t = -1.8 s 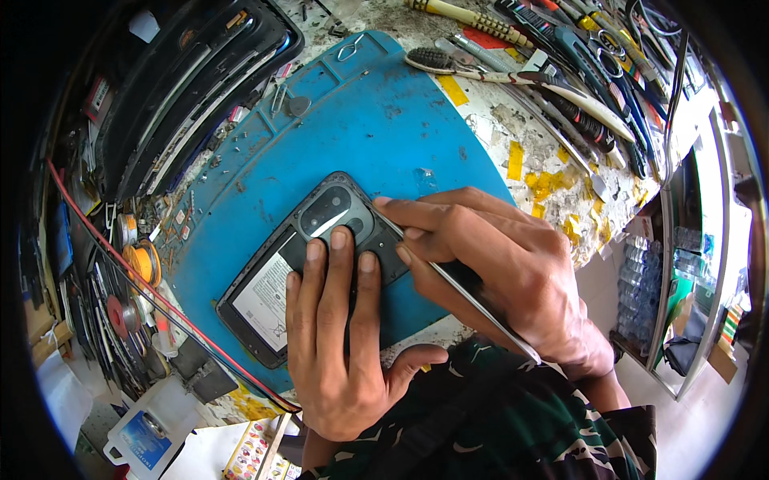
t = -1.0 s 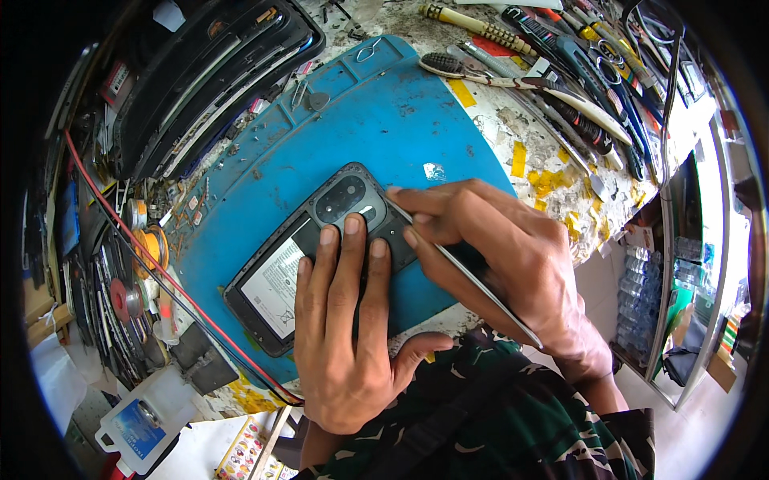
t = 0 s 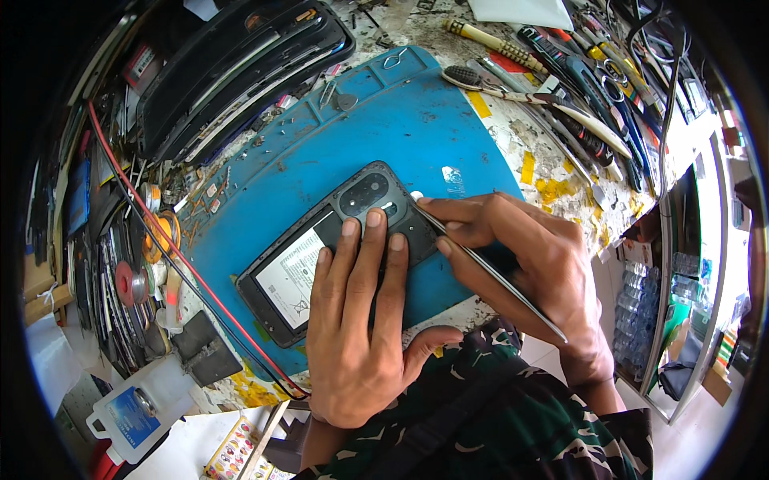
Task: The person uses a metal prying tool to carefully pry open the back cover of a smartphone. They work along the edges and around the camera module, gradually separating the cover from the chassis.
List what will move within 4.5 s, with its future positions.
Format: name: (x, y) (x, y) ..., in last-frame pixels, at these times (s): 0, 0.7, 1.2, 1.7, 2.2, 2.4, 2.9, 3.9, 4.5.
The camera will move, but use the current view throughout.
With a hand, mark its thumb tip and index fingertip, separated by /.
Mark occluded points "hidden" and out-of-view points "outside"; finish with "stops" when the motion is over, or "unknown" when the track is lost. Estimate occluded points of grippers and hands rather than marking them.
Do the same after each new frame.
metal tweezers (prying tool): (493, 272) (497, 278) (492, 276) (486, 259) (477, 246) (475, 239) (476, 238) (491, 259) (531, 355)
right hand: (449, 244)/(466, 245) (453, 249)/(468, 249) (446, 250)/(462, 246) (436, 229)/(451, 220) (429, 217)/(453, 214) (429, 213)/(454, 211) (431, 211)/(449, 208) (454, 232)/(468, 225) (481, 382)/(494, 369)

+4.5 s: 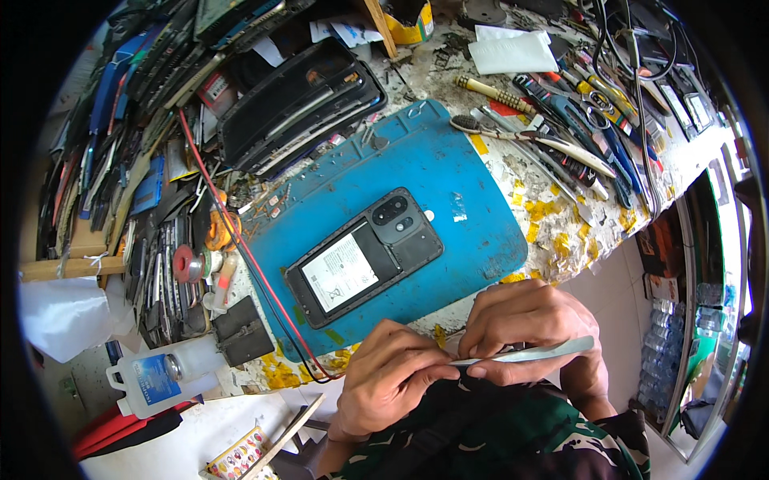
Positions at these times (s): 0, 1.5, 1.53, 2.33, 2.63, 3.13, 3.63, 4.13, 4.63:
black smartphone with exposed battery: (363, 257) (367, 256) (367, 255) (330, 285) (330, 298) (347, 382) (352, 297) (341, 276) (346, 285)
metal tweezers (prying tool): (524, 354) (470, 210) (472, 208) (491, 310) (478, 322) (521, 367) (493, 319) (521, 297) (495, 310)
left hand: (452, 367)/(445, 353) (382, 299)/(328, 235) (381, 298)/(323, 237) (270, 323)/(229, 281) (323, 326)/(284, 290) (278, 387)/(299, 375) (324, 301)/(312, 268) (323, 289)/(292, 248) (357, 339)/(257, 263)
right hand: (475, 371)/(488, 361) (424, 232)/(450, 190) (421, 234)/(448, 192) (410, 317)/(463, 297) (411, 336)/(464, 318) (457, 387)/(499, 376) (434, 360)/(476, 313) (488, 308)/(501, 280) (461, 312)/(458, 294)

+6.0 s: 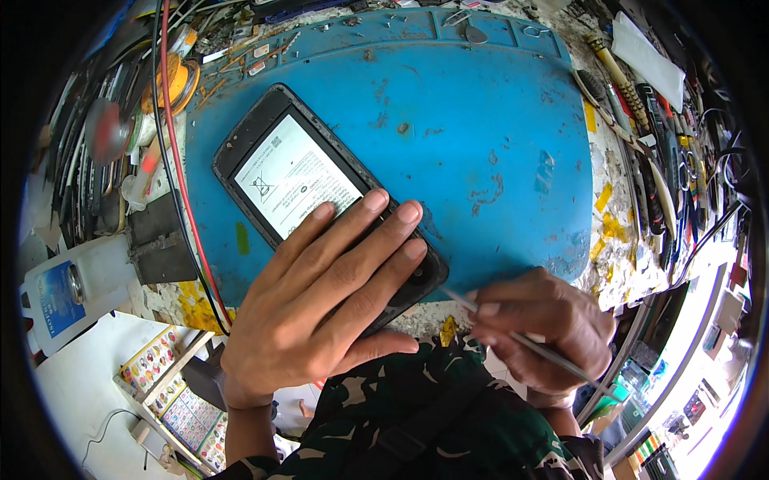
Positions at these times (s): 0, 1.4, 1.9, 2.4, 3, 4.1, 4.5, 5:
metal tweezers (prying tool): (524, 341) (504, 341) (497, 337) (497, 335) (492, 331) (494, 330) (496, 343) (496, 342)
left hand: (418, 354)/(401, 247) (402, 339)/(403, 269) (395, 336)/(406, 277) (391, 330)/(405, 269) (392, 323)/(404, 265) stops
right hand: (457, 328)/(478, 307) (462, 316)/(493, 319) (461, 313)/(488, 325) (457, 305)/(491, 323) (457, 298)/(483, 315) (462, 299)/(484, 314) (457, 305)/(481, 320) (458, 305)/(480, 315)

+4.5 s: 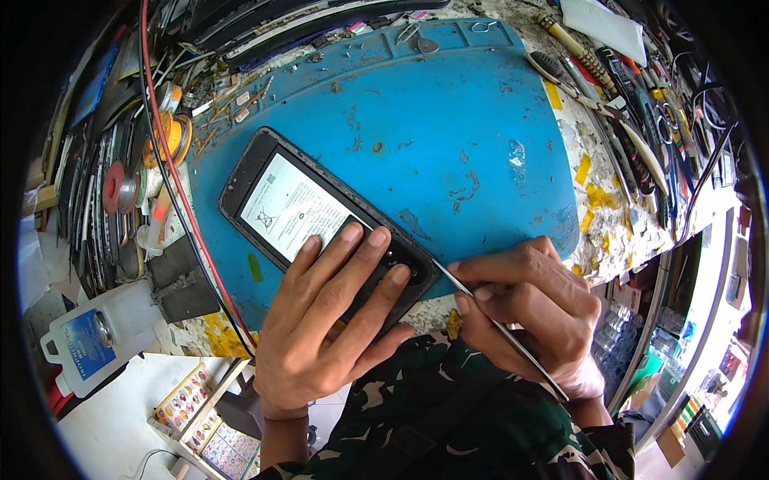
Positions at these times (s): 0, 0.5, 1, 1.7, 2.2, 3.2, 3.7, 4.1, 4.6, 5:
metal tweezers (prying tool): (501, 329) (500, 328) (497, 322) (488, 315) (491, 312) (492, 308) (480, 303) (484, 303) (481, 303) (494, 301)
right hand: (459, 299)/(482, 309) (460, 298)/(480, 304) (458, 300)/(478, 304) (455, 295)/(471, 294) (453, 293)/(469, 287) (449, 279)/(466, 280) (444, 275)/(463, 279) (441, 272)/(466, 282) (441, 269)/(460, 275) (449, 267)/(468, 275)

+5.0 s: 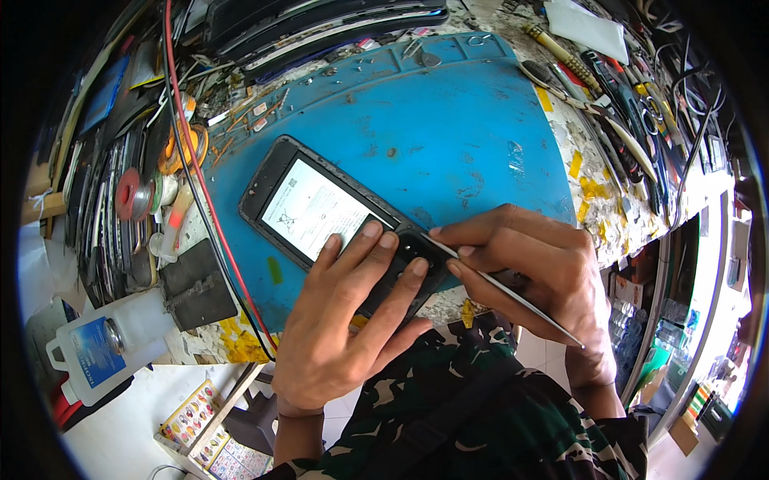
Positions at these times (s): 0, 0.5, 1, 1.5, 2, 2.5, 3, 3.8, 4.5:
metal tweezers (prying tool): (503, 289) (499, 280) (496, 279) (498, 271) (516, 288) (521, 300) (526, 306) stops
right hand: (459, 261)/(478, 267) (460, 259)/(480, 260) (454, 259)/(456, 246) (453, 254)/(461, 253) (475, 270)/(500, 276) (472, 279)/(467, 258) (480, 286)/(472, 261) (480, 291)/(478, 273) (480, 290)/(491, 284)

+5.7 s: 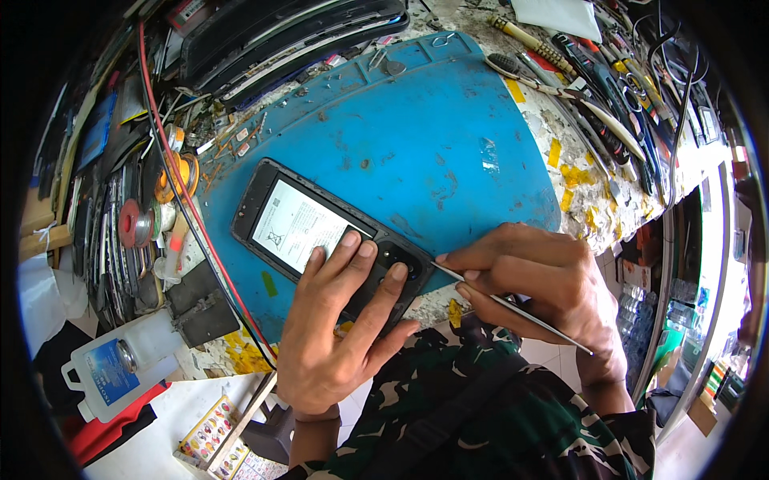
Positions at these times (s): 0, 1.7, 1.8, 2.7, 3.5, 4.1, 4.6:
metal tweezers (prying tool): (513, 307) (496, 289) (496, 289) (496, 288) (479, 279) (465, 259) (476, 263)
right hand: (466, 289)/(469, 277) (444, 269)/(446, 260) (445, 268)/(445, 257) (447, 272)/(455, 264) (432, 257)/(443, 255) (416, 243)/(433, 243) (423, 253)/(434, 243)

